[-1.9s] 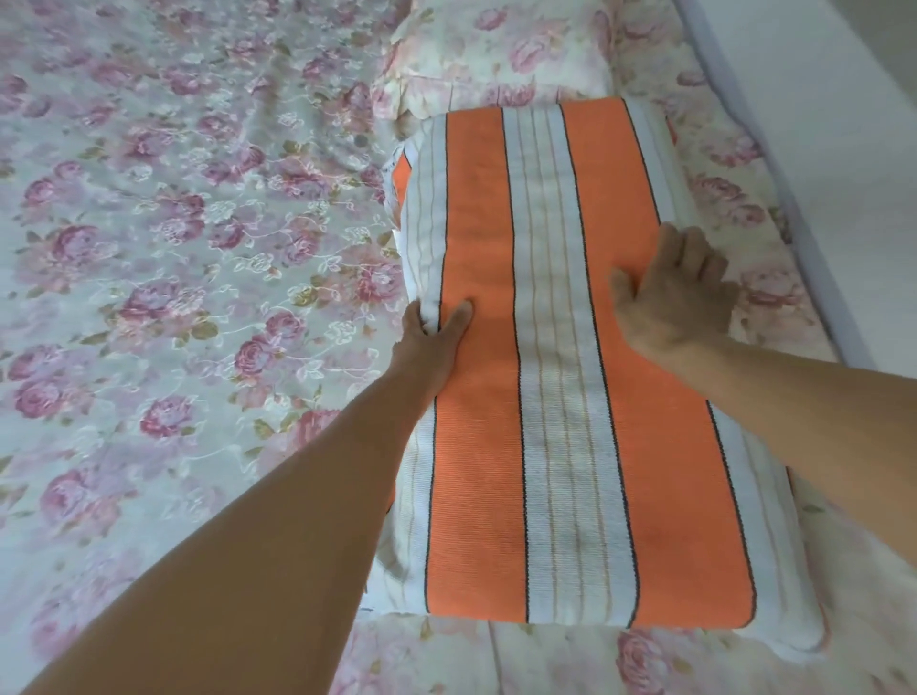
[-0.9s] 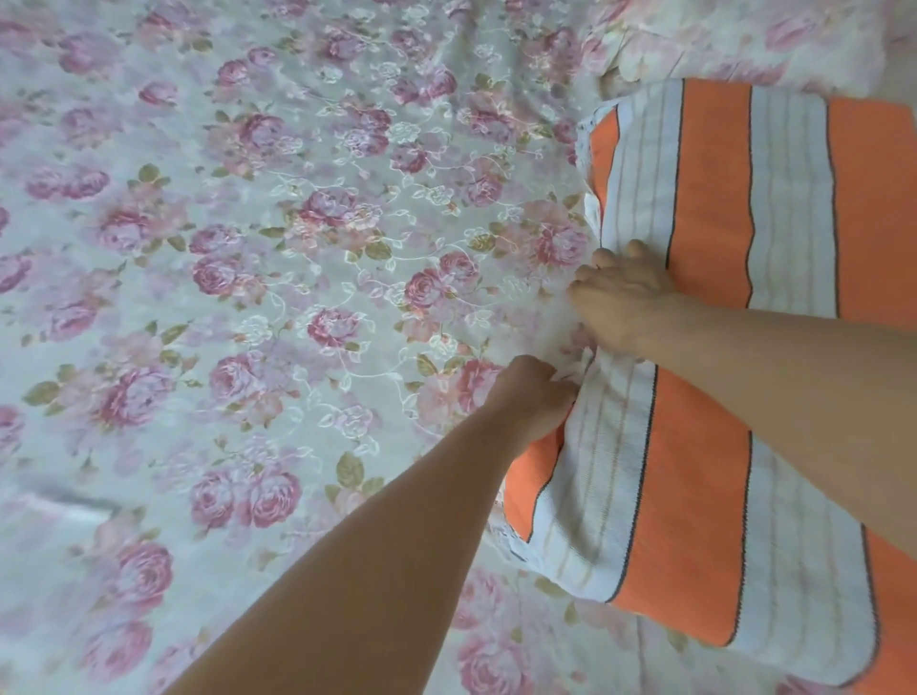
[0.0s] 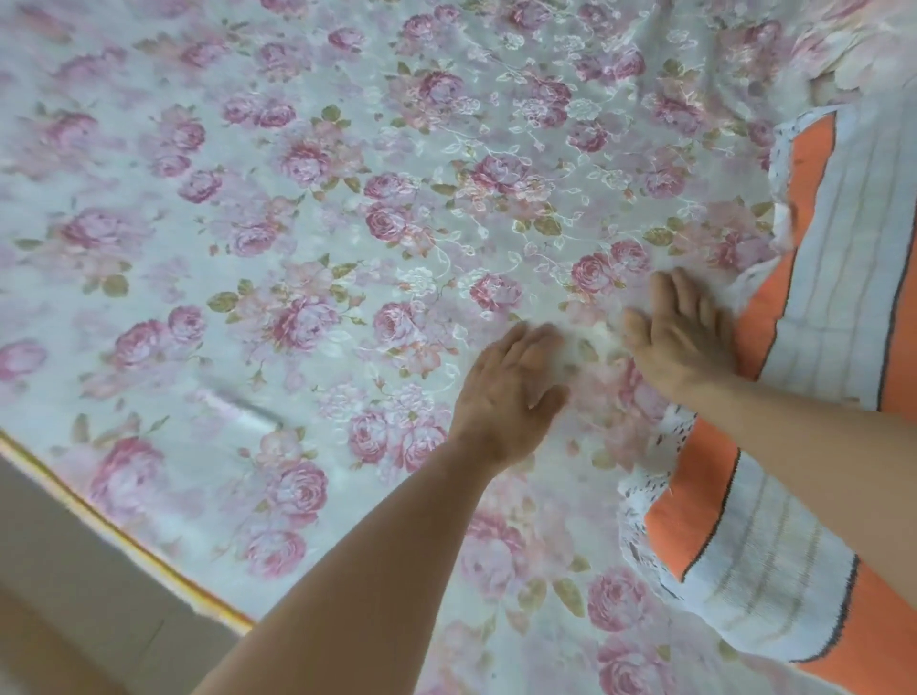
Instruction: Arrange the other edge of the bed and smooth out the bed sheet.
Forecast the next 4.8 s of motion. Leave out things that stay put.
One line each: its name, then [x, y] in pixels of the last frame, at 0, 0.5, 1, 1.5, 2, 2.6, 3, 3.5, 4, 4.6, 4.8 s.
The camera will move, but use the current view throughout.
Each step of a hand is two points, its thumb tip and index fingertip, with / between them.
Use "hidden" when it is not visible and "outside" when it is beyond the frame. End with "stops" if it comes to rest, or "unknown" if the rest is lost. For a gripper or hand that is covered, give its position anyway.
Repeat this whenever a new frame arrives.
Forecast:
floral bed sheet with orange piping: [372, 272] [307, 271] [205, 226] [126, 230] [25, 167] outside outside outside outside outside outside
left hand: [565, 384]/[567, 337] [239, 341]/[223, 295] [21, 318]/outside outside outside outside outside outside outside outside outside
right hand: [636, 310]/[661, 276] [368, 287]/[399, 242] [82, 360]/[90, 315] [245, 226]/[287, 194] outside outside outside outside outside outside outside

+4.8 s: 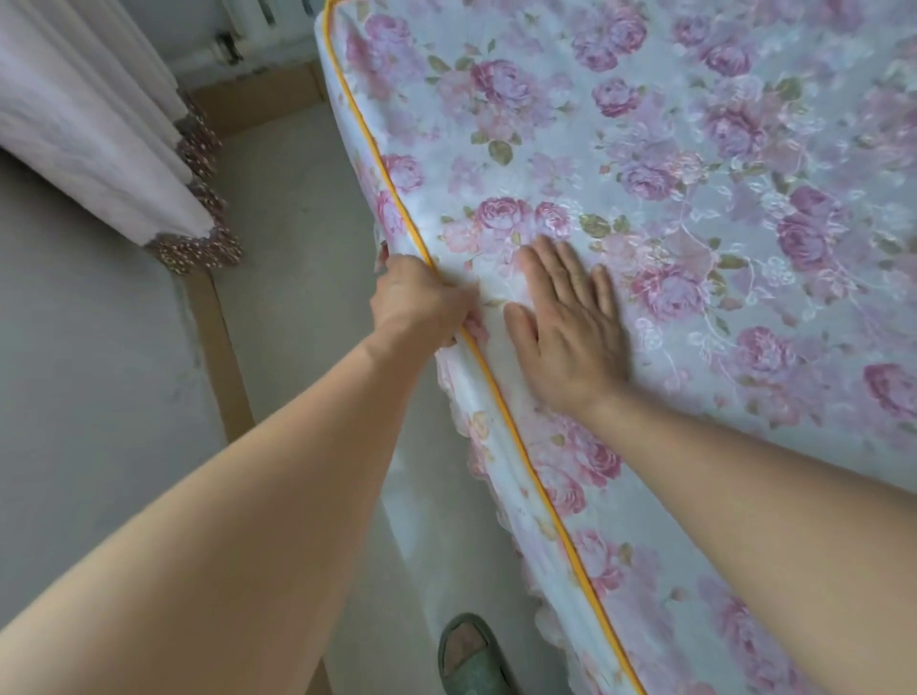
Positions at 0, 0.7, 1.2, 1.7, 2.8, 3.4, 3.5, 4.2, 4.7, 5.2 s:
floral bed sheet with orange piping: [688, 272] [615, 170] [575, 81] [546, 47] outside outside outside outside outside outside
left hand: [469, 275]/[447, 290] [415, 207]/[384, 202] [378, 158]/[377, 161] [343, 20]/[329, 12] outside/[335, 3] outside outside outside outside outside
right hand: [517, 303]/[532, 246] [528, 204]/[582, 178] [391, 140]/[402, 96] [376, 84]/[376, 37] outside outside outside outside outside outside

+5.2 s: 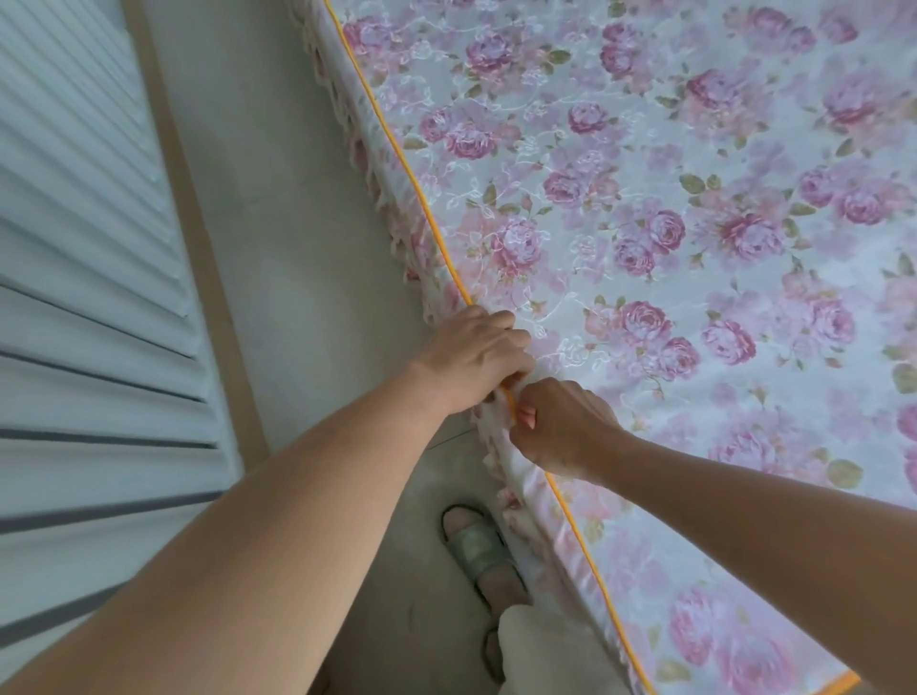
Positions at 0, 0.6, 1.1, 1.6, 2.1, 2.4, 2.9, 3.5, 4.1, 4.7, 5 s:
floral bed sheet with orange piping: [681, 287] [610, 174] [597, 96] [537, 80] [475, 17] [457, 9] outside outside outside outside outside
left hand: [490, 372]/[505, 371] [397, 241]/[428, 228] [444, 185]/[445, 189] [383, 122]/[374, 108] [362, 43]/[352, 55] [346, 65]/[339, 53] outside [297, 11]/outside outside outside outside
right hand: [523, 421]/[529, 432] [450, 258]/[464, 262] [467, 200]/[471, 220] [567, 104]/[605, 88] [342, 57]/[361, 26] [487, 7]/outside outside outside outside outside outside

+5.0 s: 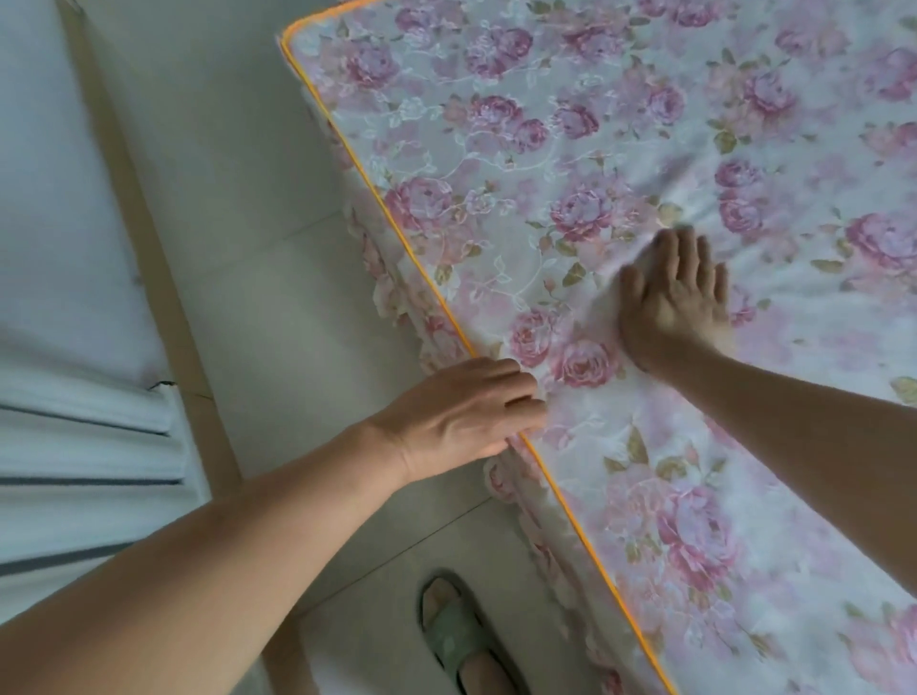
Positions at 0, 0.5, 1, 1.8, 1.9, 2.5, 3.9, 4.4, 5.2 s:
floral bed sheet with orange piping: [659, 301] [606, 206] [568, 168] [481, 90] [478, 94] [453, 82] [629, 89] outside outside
left hand: [498, 435]/[518, 425] [400, 285]/[411, 262] [409, 291]/[406, 263] [308, 47]/[315, 11] [297, 30]/[311, 20] [291, 16]/[294, 11] outside outside outside
right hand: [636, 264]/[682, 226] [478, 238]/[502, 187] [520, 184]/[569, 156] [327, 28]/[336, 11] [340, 24]/[338, 11] outside/[352, 3] [731, 70]/[791, 82] outside outside

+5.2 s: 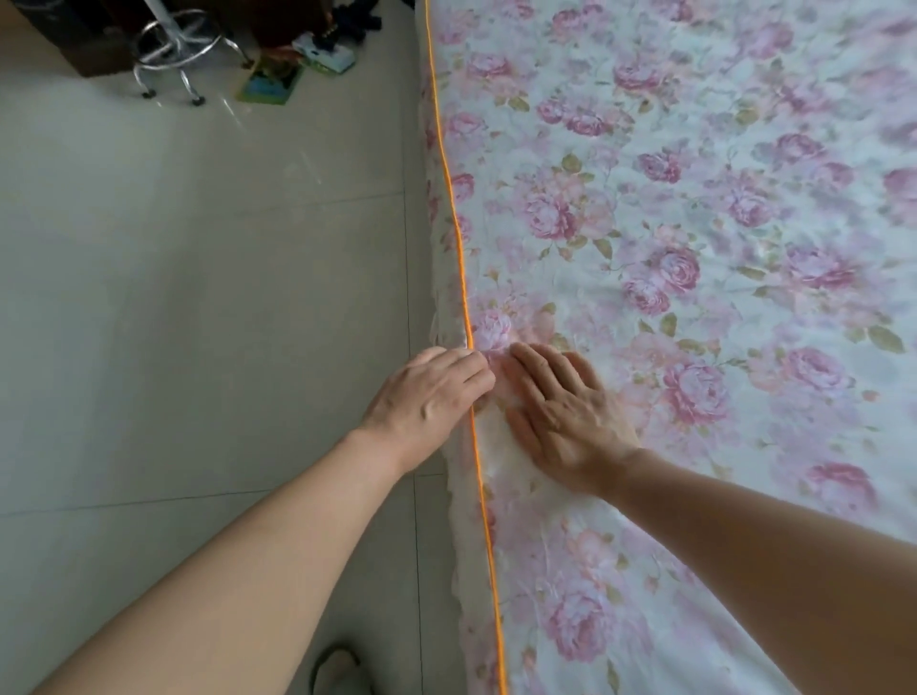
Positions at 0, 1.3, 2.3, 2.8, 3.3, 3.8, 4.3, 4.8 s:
floral bed sheet with orange piping: [688, 315] [626, 212] [614, 160] [572, 99] [563, 59] [557, 44] outside outside
left hand: [462, 386]/[480, 394] [447, 237]/[463, 240] [491, 181]/[494, 130] [560, 69]/[576, 95] [504, 29]/outside [504, 29]/outside outside outside
right hand: [514, 404]/[516, 362] [466, 283]/[458, 286] [643, 197]/[691, 169] [520, 119]/[562, 106] [495, 101]/[528, 88] [610, 73]/[661, 65] outside outside

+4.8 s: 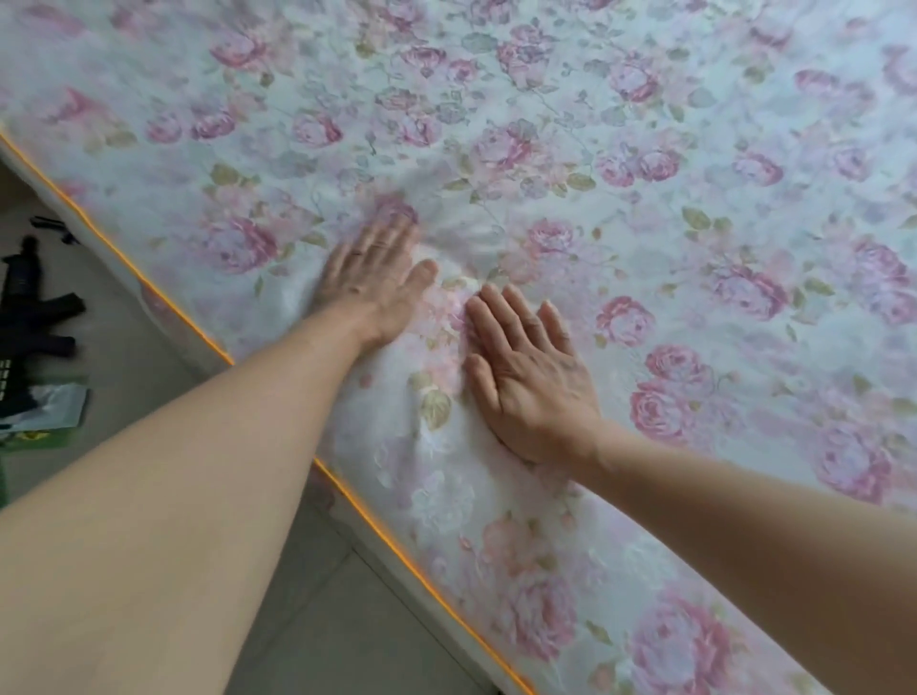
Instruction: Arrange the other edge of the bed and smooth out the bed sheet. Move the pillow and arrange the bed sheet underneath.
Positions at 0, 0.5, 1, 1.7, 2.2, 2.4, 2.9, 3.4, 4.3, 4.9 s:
floral bed sheet with orange piping: [545, 272] [468, 240] [385, 209] [341, 178] [311, 128] [309, 109] [320, 52] [280, 55] outside outside
left hand: [431, 262]/[415, 218] [346, 245]/[310, 191] [244, 157]/[276, 175] [261, 93]/[272, 73] [233, 101]/[225, 59] [232, 99]/[224, 57] [214, 59]/[227, 51] outside outside outside
right hand: [474, 352]/[476, 294] [548, 245]/[583, 201] [317, 147]/[348, 112] [243, 144]/[263, 109] [241, 144]/[264, 111] [243, 147]/[268, 117] [253, 77]/[237, 32] outside outside outside

